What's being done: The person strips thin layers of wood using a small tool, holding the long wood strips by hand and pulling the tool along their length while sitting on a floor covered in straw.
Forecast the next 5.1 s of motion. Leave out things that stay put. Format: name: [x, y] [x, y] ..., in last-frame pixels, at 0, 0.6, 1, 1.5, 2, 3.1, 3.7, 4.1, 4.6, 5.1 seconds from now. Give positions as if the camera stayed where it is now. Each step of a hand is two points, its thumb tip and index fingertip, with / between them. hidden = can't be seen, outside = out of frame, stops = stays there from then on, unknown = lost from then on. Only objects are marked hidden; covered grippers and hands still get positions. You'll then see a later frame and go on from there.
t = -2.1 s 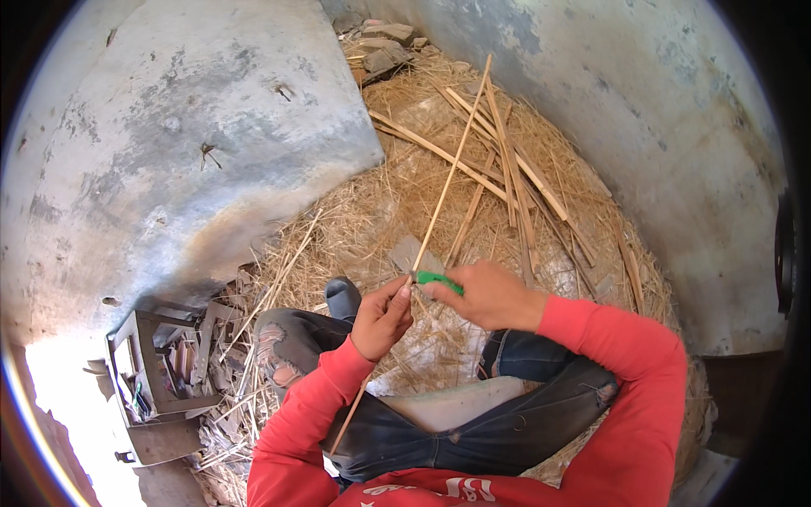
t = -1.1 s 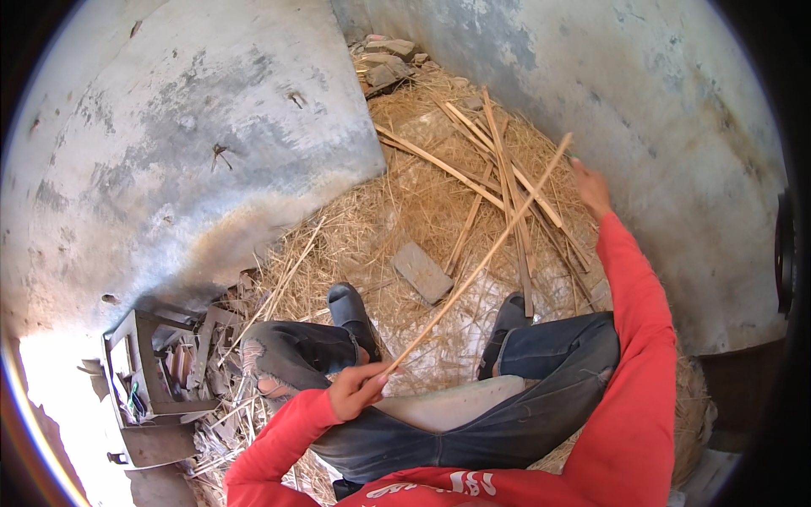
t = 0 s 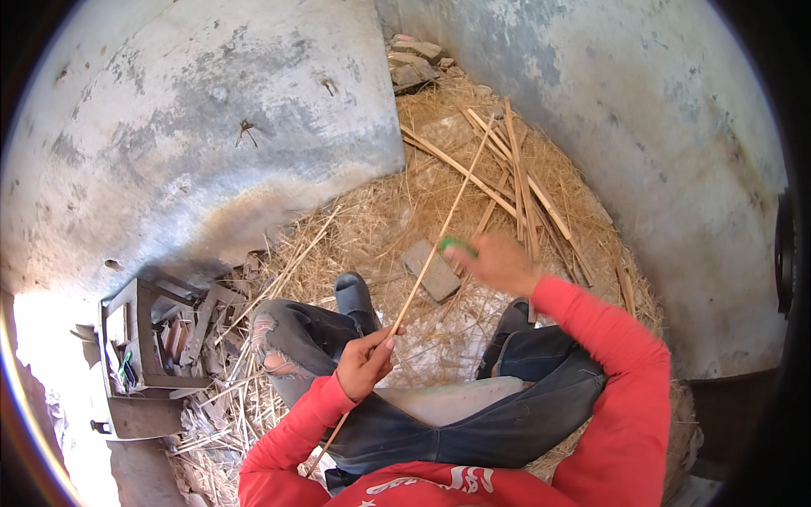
long thin wood strip: [416, 289] [434, 288] [437, 278] [418, 263] [417, 290] [430, 285] [426, 285] [424, 249] [409, 268] [430, 299]
green utility knife: [460, 247] [545, 159] [485, 207] [447, 252] [521, 179] [559, 151] [572, 154] [445, 259] [447, 238] [471, 210]
left hand: [391, 341]/[405, 331] [387, 372]/[402, 357] [424, 326]/[435, 305] [417, 277]/[427, 263] [409, 308]/[417, 294] [410, 324]/[421, 304] [415, 317]/[420, 293] [418, 282]/[423, 259] [410, 285]/[418, 263] [401, 336]/[410, 312]
right hand: [453, 256]/[481, 270] [531, 159]/[516, 176] [459, 214]/[469, 228] [443, 253]/[459, 256] [510, 175]/[530, 200] [537, 150]/[542, 151] [560, 144]/[567, 160] [437, 267]/[461, 276] [438, 248]/[463, 249] [568, 147]/[574, 170]

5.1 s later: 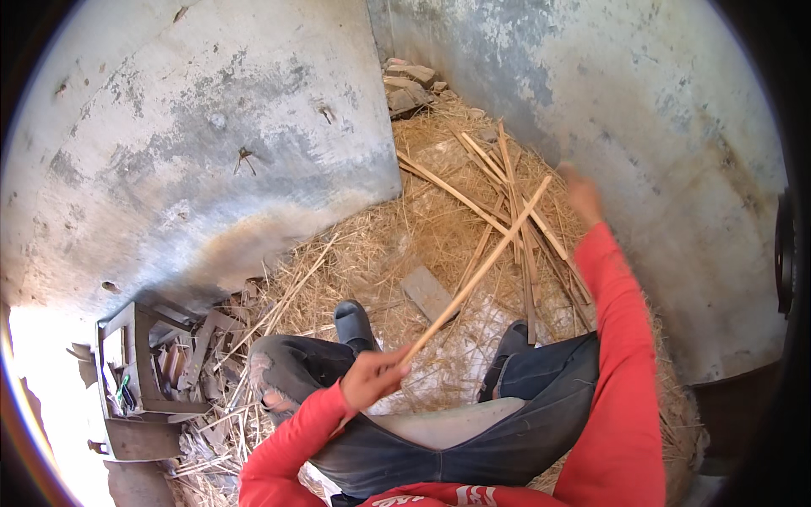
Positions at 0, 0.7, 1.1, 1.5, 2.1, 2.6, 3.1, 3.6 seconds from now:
long thin wood strip: [433, 328] [443, 287] [443, 287] [424, 285] [426, 313] [410, 294] [423, 324] [416, 322]
green utility knife: [471, 240] [506, 197] [497, 232] [449, 286] [451, 285] [453, 284] [514, 197] [550, 178]
left hand: [406, 365]/[414, 341] [418, 332]/[437, 317] [425, 319]/[445, 319] [417, 308]/[430, 314] [403, 355]/[411, 357] [397, 331]/[408, 333] [417, 344]/[424, 343] [395, 356]/[412, 364]
right hand: [564, 171]/[570, 192] [480, 203]/[477, 212] [473, 246]/[481, 251] [439, 295]/[469, 299] [541, 180]/[551, 208] [447, 286]/[468, 286] [505, 196]/[528, 215] [538, 174]/[552, 189]

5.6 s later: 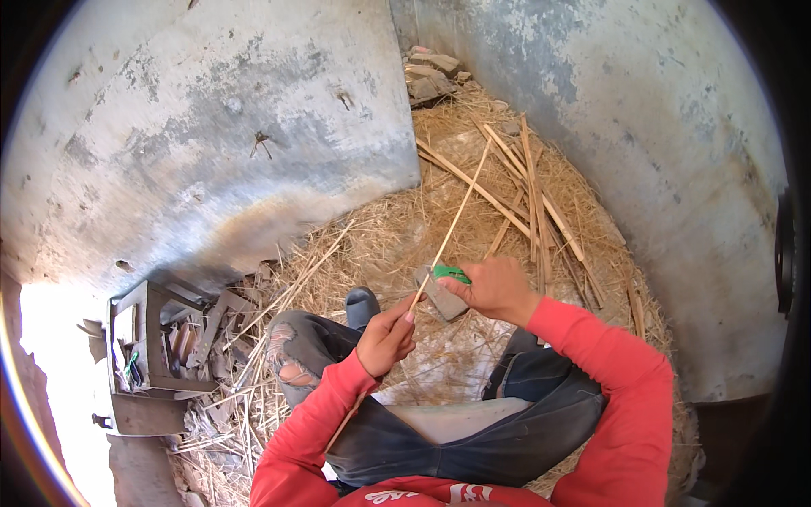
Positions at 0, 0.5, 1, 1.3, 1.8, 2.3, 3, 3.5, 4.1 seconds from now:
long thin wood strip: [419, 293] [419, 307] [411, 319] [416, 320] [428, 290] [427, 301] [461, 290] [452, 303] [460, 286]
green utility knife: [452, 274] [494, 223] [503, 214] [489, 235] [459, 281] [490, 247] [534, 195] stops
left hand: [411, 318]/[425, 299] [408, 332]/[424, 315] [401, 343]/[417, 328] [403, 350]/[412, 327] [421, 321]/[424, 297] [407, 343]/[413, 317] [547, 342]/[562, 297] [657, 419]/[641, 392] [511, 383]/[529, 326]
right hand: [446, 275]/[473, 276] [485, 229]/[501, 231] [514, 203]/[529, 203] [599, 176]/[603, 193] [454, 290]/[475, 287] [595, 181]/[596, 199] [509, 198]/[514, 216] [506, 200]/[517, 221] [508, 193]/[510, 214]

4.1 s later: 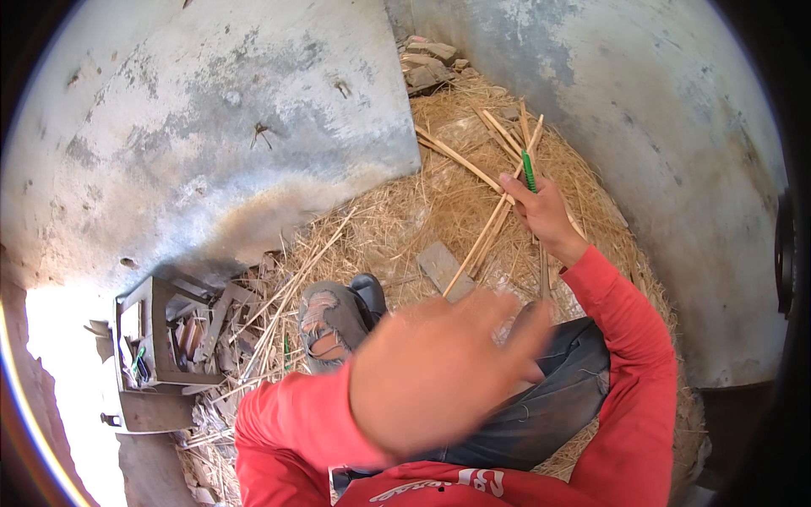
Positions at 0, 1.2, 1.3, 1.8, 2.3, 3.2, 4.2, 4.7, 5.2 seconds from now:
long thin wood strip: [461, 270] [307, 211] [402, 222] [494, 184] [459, 169] [408, 279] [446, 246] [433, 248] [438, 256]
green utility knife: [530, 175] [487, 208] [501, 188] [524, 175] [453, 250] [596, 162] [488, 199] [466, 192] [476, 212]
left hand: [511, 360]/[527, 302] [302, 201]/[309, 193] [370, 234]/[370, 224] [433, 275]/[464, 264] [427, 269]/[433, 246] [379, 351]/[390, 332] [410, 345]/[412, 322] [385, 372]/[401, 353] [391, 380]/[393, 358]
right hand: [506, 176]/[508, 197] [461, 213]/[445, 207] [475, 194]/[457, 195] [501, 173]/[500, 186] [448, 254]/[468, 254] [585, 154]/[592, 177] [482, 203]/[500, 204] [464, 200]/[487, 221] [464, 221]/[490, 221]

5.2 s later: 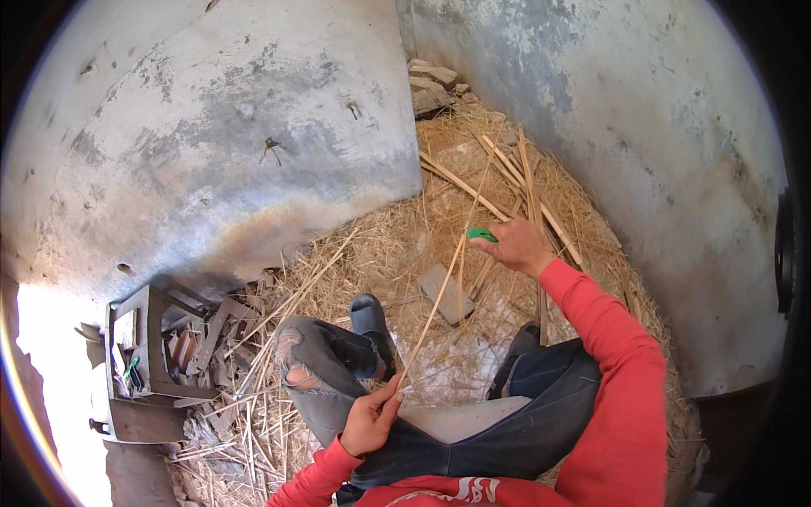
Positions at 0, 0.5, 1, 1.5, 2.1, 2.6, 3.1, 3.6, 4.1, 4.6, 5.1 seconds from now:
long thin wood strip: [447, 276] [450, 267] [469, 268] [456, 264] [467, 277] [456, 281] [466, 269] [410, 282] [309, 278] [372, 248] [382, 238]
green utility knife: [483, 234] [480, 226] [488, 239] [529, 203] [515, 196] [576, 167] [512, 207] [519, 227] [612, 239] [538, 425] [529, 424]
thin wood shaving: [460, 279] [457, 271] [498, 248] [546, 220] [545, 172] [563, 148] hidden hidden hidden hidden hidden
left hand: [402, 395]/[402, 375] [395, 394]/[414, 380] [416, 409]/[440, 396] [411, 397]/[421, 376] [412, 403]/[416, 381] [403, 410]/[403, 388] [409, 412]/[410, 390] [253, 395]/[310, 349] [238, 301]/[251, 277] [350, 239]/[358, 231] [353, 218]/[359, 213]
right hand: [472, 243]/[495, 244] [472, 230]/[484, 245] [498, 213]/[486, 251] [507, 205]/[509, 186] [493, 214]/[496, 213] [550, 161]/[546, 176] [488, 225]/[496, 205] [493, 212]/[490, 220] [606, 218]/[587, 227] [535, 420]/[535, 418] [526, 422]/[526, 423]

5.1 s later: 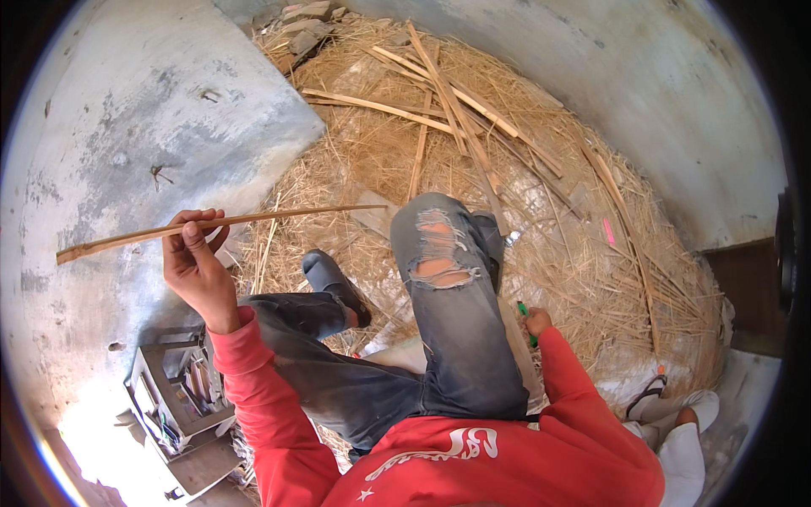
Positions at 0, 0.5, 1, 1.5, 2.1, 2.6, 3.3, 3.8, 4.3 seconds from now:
long thin wood strip: [228, 221] [239, 205] [198, 218] [283, 125] [206, 139] [183, 192] [185, 197] [183, 202] [253, 266]
green utility knife: [527, 319] [523, 341] [517, 253] [456, 26] [366, 178] [329, 191] [366, 203] [386, 210] [324, 135]
left hand: [188, 221]/[198, 210] [197, 202]/[207, 192] [200, 213]/[206, 204] [290, 114]/[277, 120] [204, 135]/[208, 136] [171, 186]/[185, 183] [182, 190]/[197, 187] [168, 207]/[194, 201] [209, 386]/[230, 368]
right hand: [523, 318]/[524, 319] [518, 346]/[523, 348] [556, 254]/[559, 247] [435, 17]/[429, 15] [361, 179]/[375, 184] [328, 191]/[346, 211] [362, 223]/[373, 224] [371, 203]/[374, 217] [302, 131]/[297, 142]

